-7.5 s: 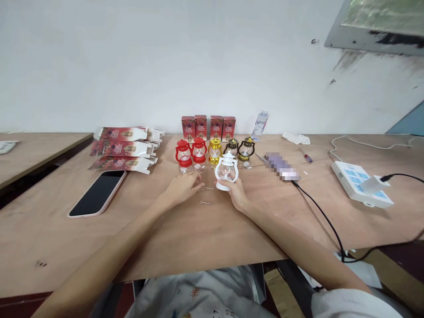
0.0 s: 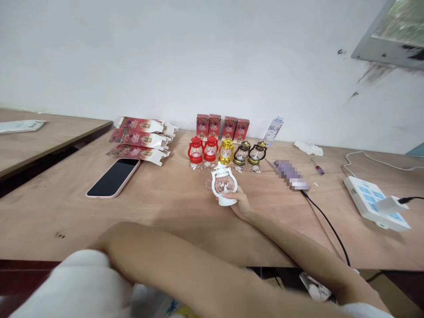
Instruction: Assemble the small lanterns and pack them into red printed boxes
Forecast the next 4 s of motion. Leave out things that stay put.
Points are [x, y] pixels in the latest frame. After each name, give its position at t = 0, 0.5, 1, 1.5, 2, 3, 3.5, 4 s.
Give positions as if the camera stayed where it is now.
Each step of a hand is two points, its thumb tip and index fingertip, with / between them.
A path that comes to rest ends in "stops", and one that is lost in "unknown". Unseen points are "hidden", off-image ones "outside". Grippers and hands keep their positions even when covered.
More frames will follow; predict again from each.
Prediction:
white mini lantern: [225, 185] [226, 184] [217, 190] [214, 197] stops
thin wire lantern handle: [208, 185] [203, 182] [198, 180] [201, 175] stops
right hand: [222, 194]/[218, 182] [224, 194]/[218, 181] [214, 201]/[211, 187] [213, 214]/[209, 193] [214, 214]/[209, 193] [214, 216]/[209, 196] stops

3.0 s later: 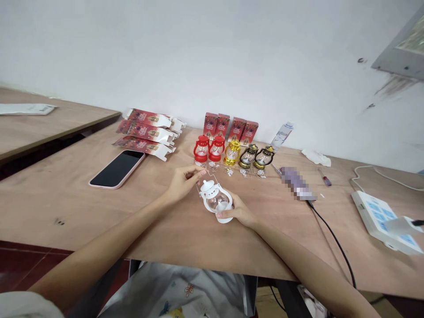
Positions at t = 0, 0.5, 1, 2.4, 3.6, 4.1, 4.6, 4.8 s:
white mini lantern: [217, 201] [217, 201] [217, 201] [235, 184] [239, 181] stops
red printed lantern box: hidden hidden hidden hidden [176, 179] [171, 215] [174, 190] [184, 193]
left hand: [207, 173]/[207, 174] [206, 173]/[205, 177] [206, 174]/[205, 178] [195, 172]/[200, 168] [201, 179]/[202, 182] [194, 217]/[209, 189] [199, 203]/[219, 179] [208, 207]/[226, 189]
right hand: [216, 218]/[212, 196] [217, 219]/[210, 199] [217, 219]/[211, 200] [224, 191]/[233, 178] [215, 210]/[213, 191] [214, 208]/[209, 213] [221, 208]/[212, 203] [218, 211]/[214, 199]

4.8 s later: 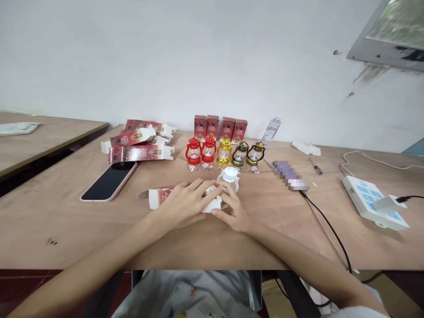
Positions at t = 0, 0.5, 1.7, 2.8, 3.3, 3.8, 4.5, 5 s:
red printed lantern box: [178, 198] [193, 192] [192, 189] [192, 191] [190, 192] [191, 192] [192, 193] [197, 198]
left hand: [203, 209]/[219, 189] [202, 202]/[214, 189] [206, 207]/[210, 188] [204, 204]/[208, 189] [204, 205]/[208, 195] [211, 212]/[209, 198] [211, 217]/[208, 204] [214, 231]/[208, 219]
right hand: [213, 212]/[208, 200] [215, 205]/[208, 207] [216, 207]/[213, 210] [226, 203]/[218, 191] [214, 205]/[215, 197] [211, 204]/[216, 198] [210, 209]/[211, 192] [217, 217]/[205, 189]

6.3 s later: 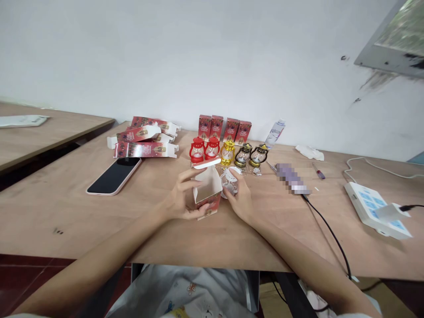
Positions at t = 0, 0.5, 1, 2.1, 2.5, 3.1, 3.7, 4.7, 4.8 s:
white mini lantern: [230, 182] [266, 190] [226, 171] [221, 182] [220, 186] hidden hidden hidden hidden
red printed lantern box: [207, 194] [211, 196] hidden [210, 192] [215, 190] [212, 199] [213, 199] [284, 112] [277, 114]
left hand: [207, 204]/[202, 184] [214, 210]/[210, 186] unknown
right hand: [225, 187]/[230, 170] [287, 187]/[274, 148] [238, 161]/[251, 140] [210, 181]/[212, 188] [235, 169]/[218, 164] [216, 195]/[200, 172] [212, 190]/[195, 177] [276, 127]/[311, 94] [272, 124]/[294, 97]

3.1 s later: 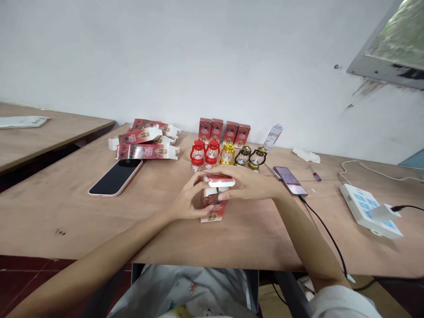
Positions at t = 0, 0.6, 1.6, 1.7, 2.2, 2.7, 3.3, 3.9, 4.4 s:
red printed lantern box: [214, 200] [214, 200] [282, 117] [276, 118] [207, 128] [205, 131] [204, 133] stops
red mini lantern: [198, 155] [198, 155] [198, 155] [198, 155] [198, 155] [198, 155] [190, 141] [214, 183] [225, 177]
left hand: [213, 205]/[219, 187] [213, 205]/[203, 176] [215, 213]/[217, 193] [215, 212]/[217, 193] [215, 212]/[218, 194] [216, 212]/[218, 194] [214, 204]/[215, 182] [215, 195]/[211, 177] [197, 176]/[199, 170]
right hand: [218, 196]/[203, 173] [214, 191]/[197, 178] [275, 131]/[306, 100] [270, 127]/[291, 103] [210, 133]/[211, 115] [207, 128]/[209, 119] [198, 137]/[196, 130] [204, 203]/[207, 185] [211, 187]/[218, 176]

